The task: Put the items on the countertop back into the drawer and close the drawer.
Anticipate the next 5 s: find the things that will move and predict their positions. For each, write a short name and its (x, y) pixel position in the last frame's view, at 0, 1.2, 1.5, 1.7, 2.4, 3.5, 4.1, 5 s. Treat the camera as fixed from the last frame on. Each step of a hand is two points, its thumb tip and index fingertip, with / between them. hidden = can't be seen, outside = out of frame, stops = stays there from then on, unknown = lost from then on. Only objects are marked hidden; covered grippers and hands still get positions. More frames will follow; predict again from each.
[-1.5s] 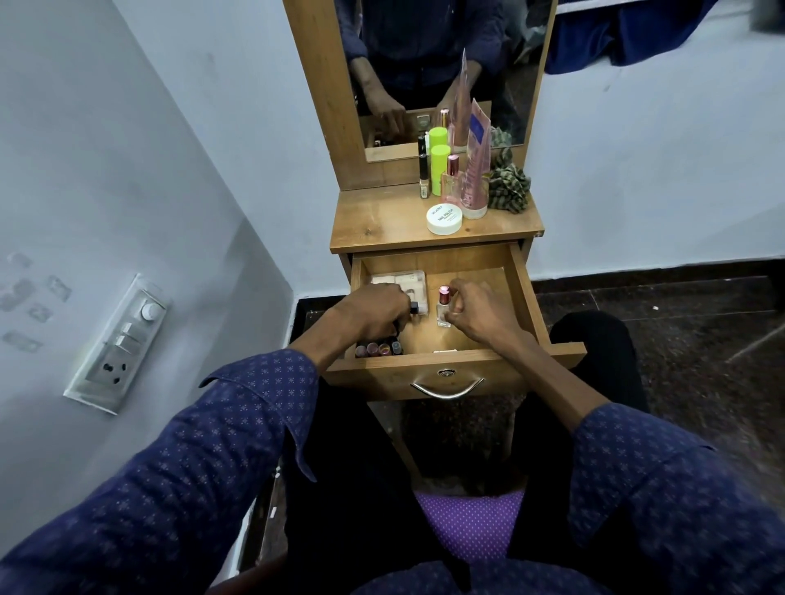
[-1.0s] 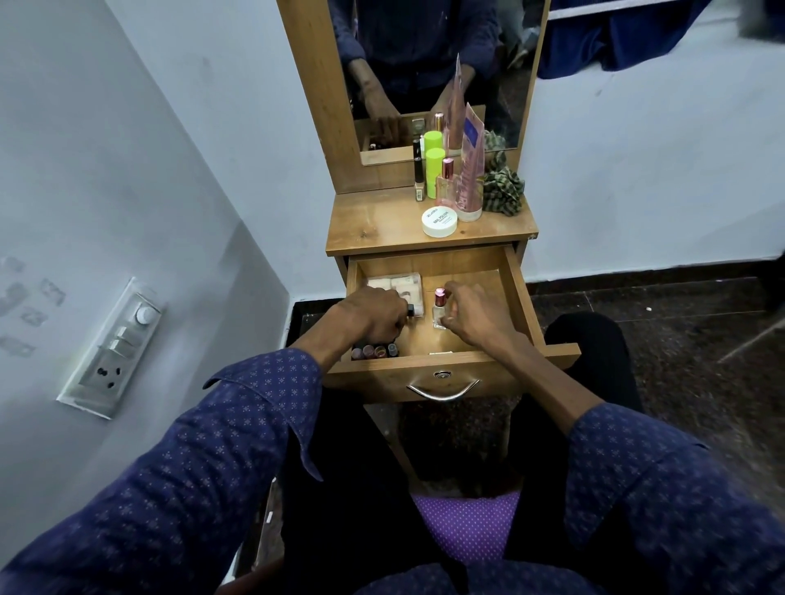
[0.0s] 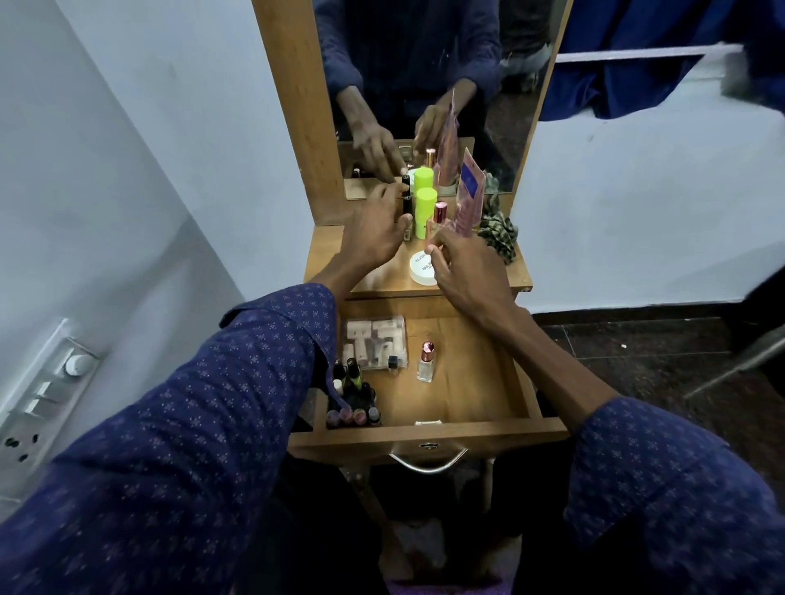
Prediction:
beige makeup bottle with black cap: (407, 218) (375, 315) (363, 343) (370, 357) (366, 370) (371, 371) hidden hidden
left hand: (412, 209)/(401, 185) (383, 290)/(361, 294) (373, 312)/(352, 322) (351, 310)/(344, 337) (352, 350)/(353, 351) (363, 360)/(356, 359) (372, 340)/(366, 330) (429, 298)/(405, 263)
right hand: (430, 243)/(434, 244) (372, 305)/(381, 291) (369, 334)/(375, 327) (371, 359)/(375, 348) (377, 380)/(376, 375) (389, 365)/(383, 361) (401, 333)/(392, 325) (455, 292)/(449, 288)

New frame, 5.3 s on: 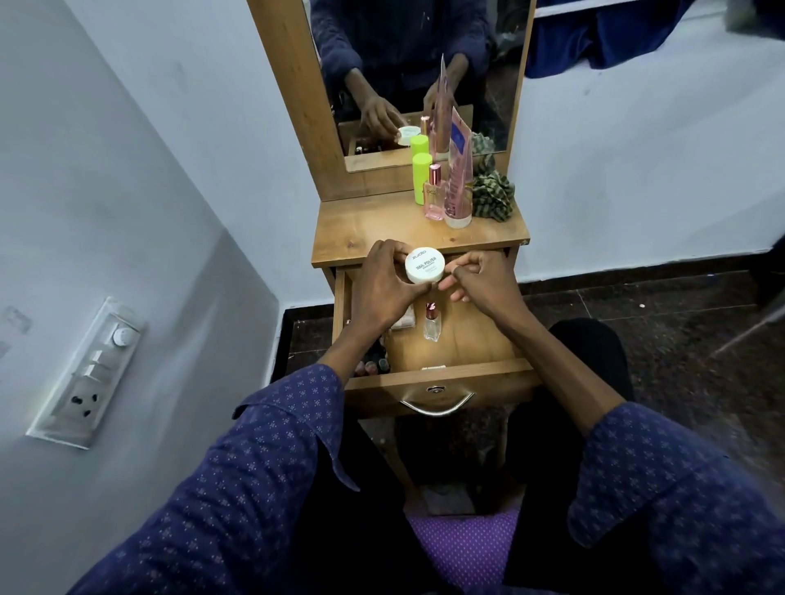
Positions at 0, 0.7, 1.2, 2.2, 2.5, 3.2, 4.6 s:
round white jar: (424, 265) (431, 289) stops
neon green bottle: (421, 178) (421, 178) (421, 178) (421, 178) (420, 173) (374, 223) (392, 302)
pink perfume bottle: (434, 195) (434, 195) (434, 195) (431, 187) (430, 189) (396, 252) (387, 356)
left hand: (431, 287)/(407, 256) (406, 295)/(417, 285) (424, 302)/(411, 305) (413, 189)/(410, 138) (425, 185)/(421, 155) (382, 229)/(358, 206) (405, 306)/(383, 282)
right hand: (455, 266)/(449, 272) (450, 302)/(445, 310) (438, 305)/(441, 303) (430, 199)/(445, 154) (430, 203)/(443, 174) (405, 256)/(404, 238) (411, 317)/(418, 296)

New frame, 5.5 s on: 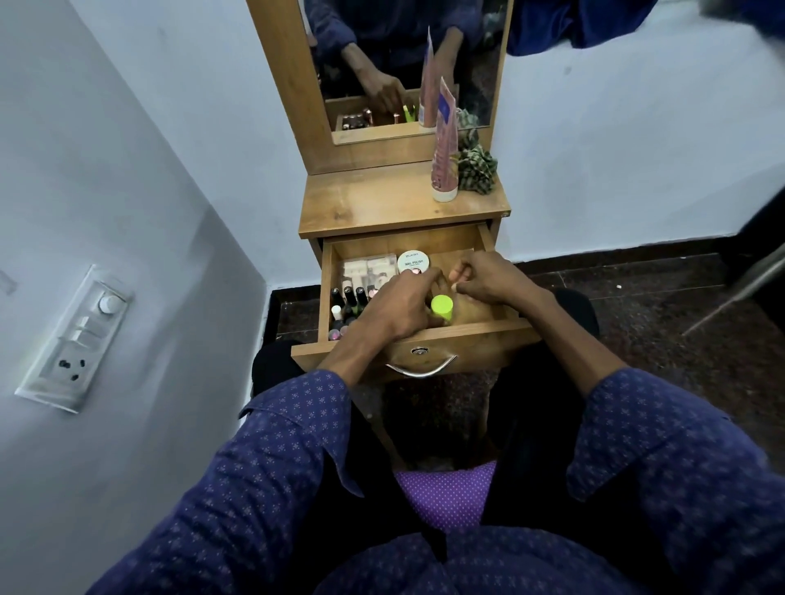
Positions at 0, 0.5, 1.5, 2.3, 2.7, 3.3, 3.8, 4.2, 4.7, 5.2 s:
neon green bottle: (442, 310) (436, 322) (436, 322) (436, 322) (436, 322) (436, 322) (436, 322) (436, 322) (440, 313) (423, 296)
small clear bottle with red cap: (417, 291) (416, 289) (385, 320) stops
left hand: (444, 323)/(441, 290) (377, 290)/(372, 281) (372, 292)/(367, 290) (376, 293)/(371, 292) (380, 298)/(372, 293) (377, 288)/(370, 292) (368, 289)/(367, 287) (374, 289)/(371, 285) (384, 287)/(379, 282) (377, 283)/(374, 286)
right hand: (458, 288)/(454, 284) (413, 297)/(420, 283) (386, 329)/(391, 319) (390, 333)/(394, 323) (406, 323)/(395, 330) (408, 318)/(396, 327) (392, 311)/(391, 317) (395, 310)/(392, 309) (436, 322)/(442, 298) (430, 276)/(444, 280)

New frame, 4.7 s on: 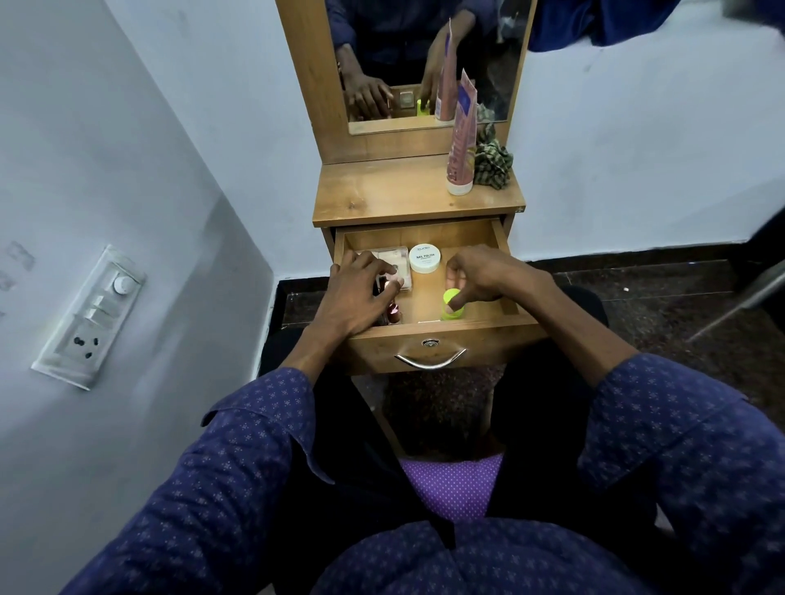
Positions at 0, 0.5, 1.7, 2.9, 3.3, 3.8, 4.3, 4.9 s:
neon green bottle: (453, 304) (436, 288) (401, 287) (408, 285) stops
pink Vaseline lotion tube: (462, 135) (462, 135) (462, 135) (473, 120) (488, 165) (496, 259) (505, 264) (520, 242)
left hand: (397, 277)/(391, 273) (391, 273)/(386, 276) (395, 273)/(385, 267) (472, 159)/(450, 157) (467, 199)/(456, 213) (477, 272)/(475, 283) (475, 284)/(467, 280) (458, 298)/(445, 258)
right hand: (447, 314)/(454, 291) (443, 268)/(457, 273) (405, 276)/(400, 260) (506, 217)/(499, 210) (510, 212)/(505, 212) (509, 233)/(506, 230) (506, 238)/(498, 233) (458, 275)/(454, 263)

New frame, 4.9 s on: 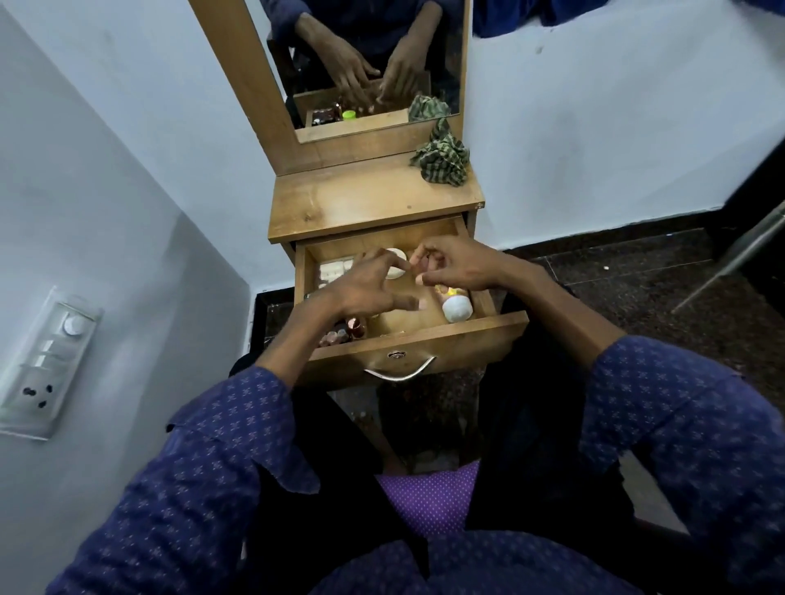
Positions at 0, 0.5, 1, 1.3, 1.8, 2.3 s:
wooden drawer with metal handle: (392, 319) (392, 311) (385, 267) (383, 249) (380, 241) (376, 243)
left hand: (420, 306)/(406, 264) (394, 347)/(385, 258) (385, 276)/(351, 211) (384, 246)/(351, 196) (359, 233)/(349, 191) (364, 202)/(338, 168)
right hand: (419, 282)/(416, 269) (422, 341)/(396, 294) (407, 275)/(404, 210) (400, 245)/(397, 205) (403, 229)/(396, 208) (381, 197)/(372, 174)

